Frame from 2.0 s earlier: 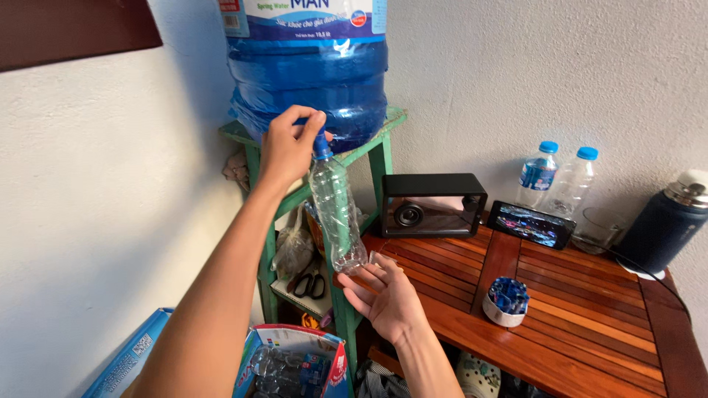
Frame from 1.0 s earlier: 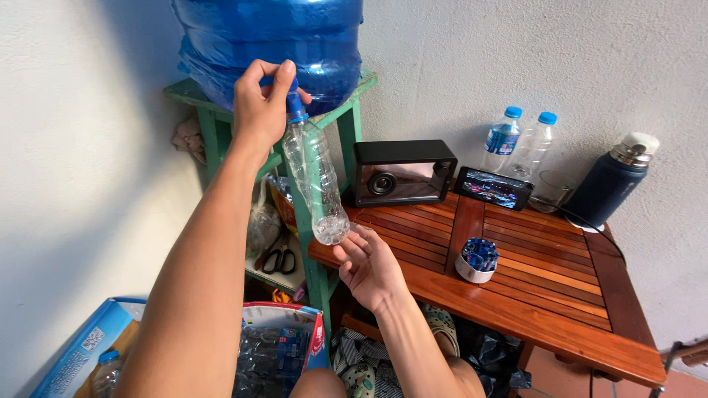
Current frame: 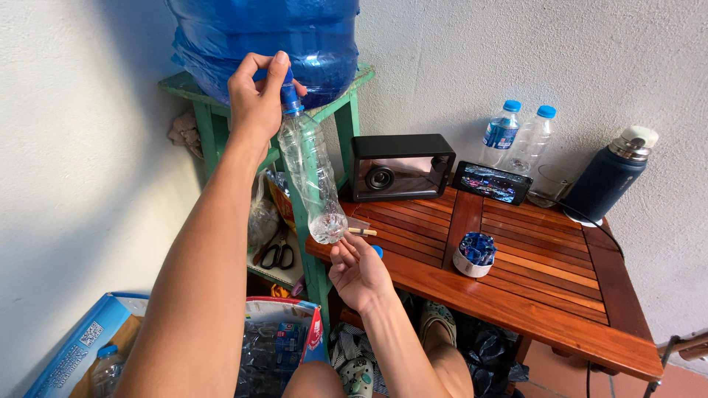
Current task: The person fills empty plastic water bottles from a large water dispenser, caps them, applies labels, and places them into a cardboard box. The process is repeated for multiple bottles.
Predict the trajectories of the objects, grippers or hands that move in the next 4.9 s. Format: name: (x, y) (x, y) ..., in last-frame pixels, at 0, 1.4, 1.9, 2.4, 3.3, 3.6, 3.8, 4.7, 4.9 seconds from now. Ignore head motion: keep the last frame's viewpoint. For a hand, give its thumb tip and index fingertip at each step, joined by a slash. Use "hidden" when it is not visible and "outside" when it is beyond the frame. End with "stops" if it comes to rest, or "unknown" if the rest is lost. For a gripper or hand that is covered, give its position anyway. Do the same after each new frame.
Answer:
right hand: (344, 233)/(340, 237) (343, 229)/(333, 229) (342, 230)/(334, 230) (346, 225)/(331, 228) (350, 222)/(344, 224) (348, 222)/(343, 223) (347, 222)/(342, 222) (344, 222)/(337, 223) (344, 217)/(344, 230)

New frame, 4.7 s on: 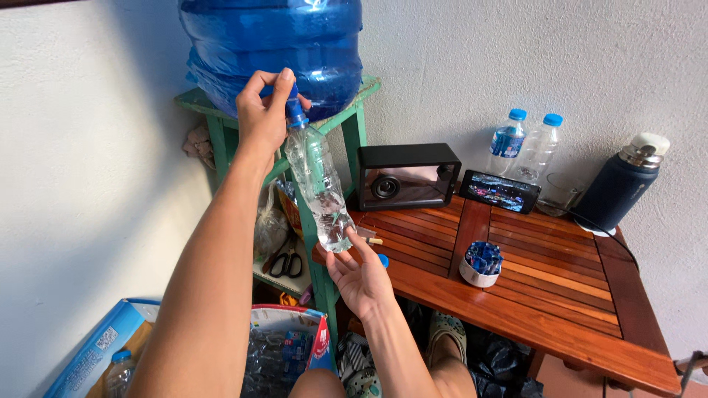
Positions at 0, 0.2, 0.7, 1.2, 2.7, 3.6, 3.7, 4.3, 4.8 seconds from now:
right hand: (348, 231)/(342, 232) (348, 226)/(349, 239) (348, 225)/(350, 242) (344, 227)/(343, 243) (336, 230)/(337, 245) (336, 229)/(337, 245) (335, 229)/(337, 246) (335, 229)/(336, 245) (338, 234)/(326, 236)

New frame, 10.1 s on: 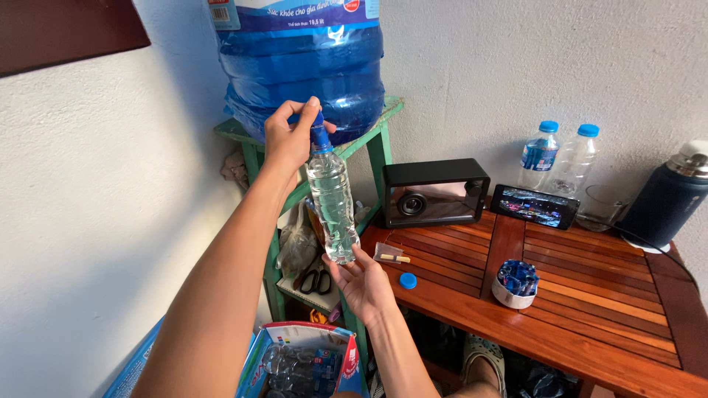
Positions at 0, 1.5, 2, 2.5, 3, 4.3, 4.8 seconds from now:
clear plastic water bottle: (332, 206) (420, 228) (457, 224) (460, 235) (456, 235) (462, 237) (462, 237)
blue bottle cap: (408, 281) (478, 211) (463, 189) (473, 195) stops
left hand: (318, 99)/(321, 109) (443, 254)/(416, 216) (470, 265)/(439, 224) (472, 281)/(445, 252) (466, 284)/(444, 258) (479, 282)/(443, 254) (477, 283)/(445, 254)
right hand: (351, 243)/(348, 254) (479, 217)/(479, 205) (460, 200)/(458, 181) (467, 198)/(462, 187) (468, 193)/(464, 177) (504, 236)/(503, 228) (514, 280)/(518, 273)

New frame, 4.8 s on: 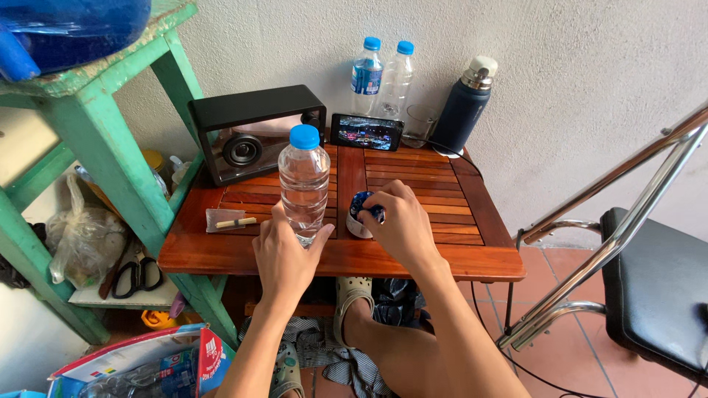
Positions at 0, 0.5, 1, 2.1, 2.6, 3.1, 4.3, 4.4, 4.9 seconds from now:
blue bottle label: hidden hidden (374, 209) (374, 195) (347, 247) (346, 186) (303, 194) (300, 195) (303, 183)
left hand: (330, 230)/(290, 206) (329, 229)/(289, 208) (329, 228)/(290, 209) (330, 221)/(259, 186) (367, 257)/(328, 213) (330, 228)/(318, 204) (275, 190)/(267, 182) (284, 193)/(275, 186) (291, 191)/(284, 186)
right hand: (363, 216)/(366, 208) (372, 213)/(370, 208) (363, 225)/(377, 198) (389, 183)/(395, 189) (366, 240)/(366, 231) (397, 179)/(412, 151) (319, 197)/(336, 184) (312, 199)/(327, 189) (315, 191)/(319, 186)

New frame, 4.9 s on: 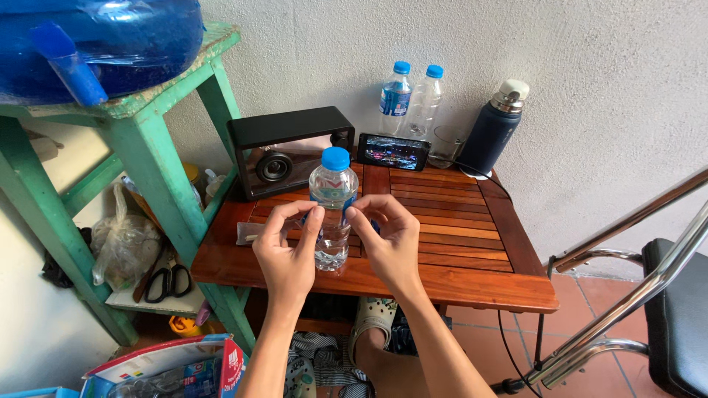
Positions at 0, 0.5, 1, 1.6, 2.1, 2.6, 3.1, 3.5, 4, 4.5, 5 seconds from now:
clear plastic water bottle: (332, 212) (330, 212) (329, 215) (333, 214) (330, 215) (325, 216) (324, 215) (325, 214) (319, 217) (319, 218) (334, 224)
blue bottle cap: (335, 158) (335, 157) (334, 159) (336, 160) (332, 160) (328, 160) (325, 159) (324, 159) (324, 160) (327, 161) (349, 156)
left hand: (322, 209)/(315, 204) (333, 211)/(322, 205) (327, 213)/(307, 207) (330, 207)/(314, 209) (327, 206)/(312, 207) (314, 206)/(302, 200) (338, 252)/(291, 216) (326, 236)/(293, 217) (330, 243)/(288, 218) (349, 254)/(288, 219) (328, 227)/(291, 193)
right hand: (344, 210)/(349, 205) (329, 212)/(352, 170) (324, 219)/(352, 179) (324, 219)/(357, 181) (318, 224)/(355, 183) (323, 217)/(352, 193) (324, 218)/(351, 203) (317, 218)/(347, 179) (313, 218)/(340, 186) (306, 211)/(343, 191) (330, 203)/(345, 184)

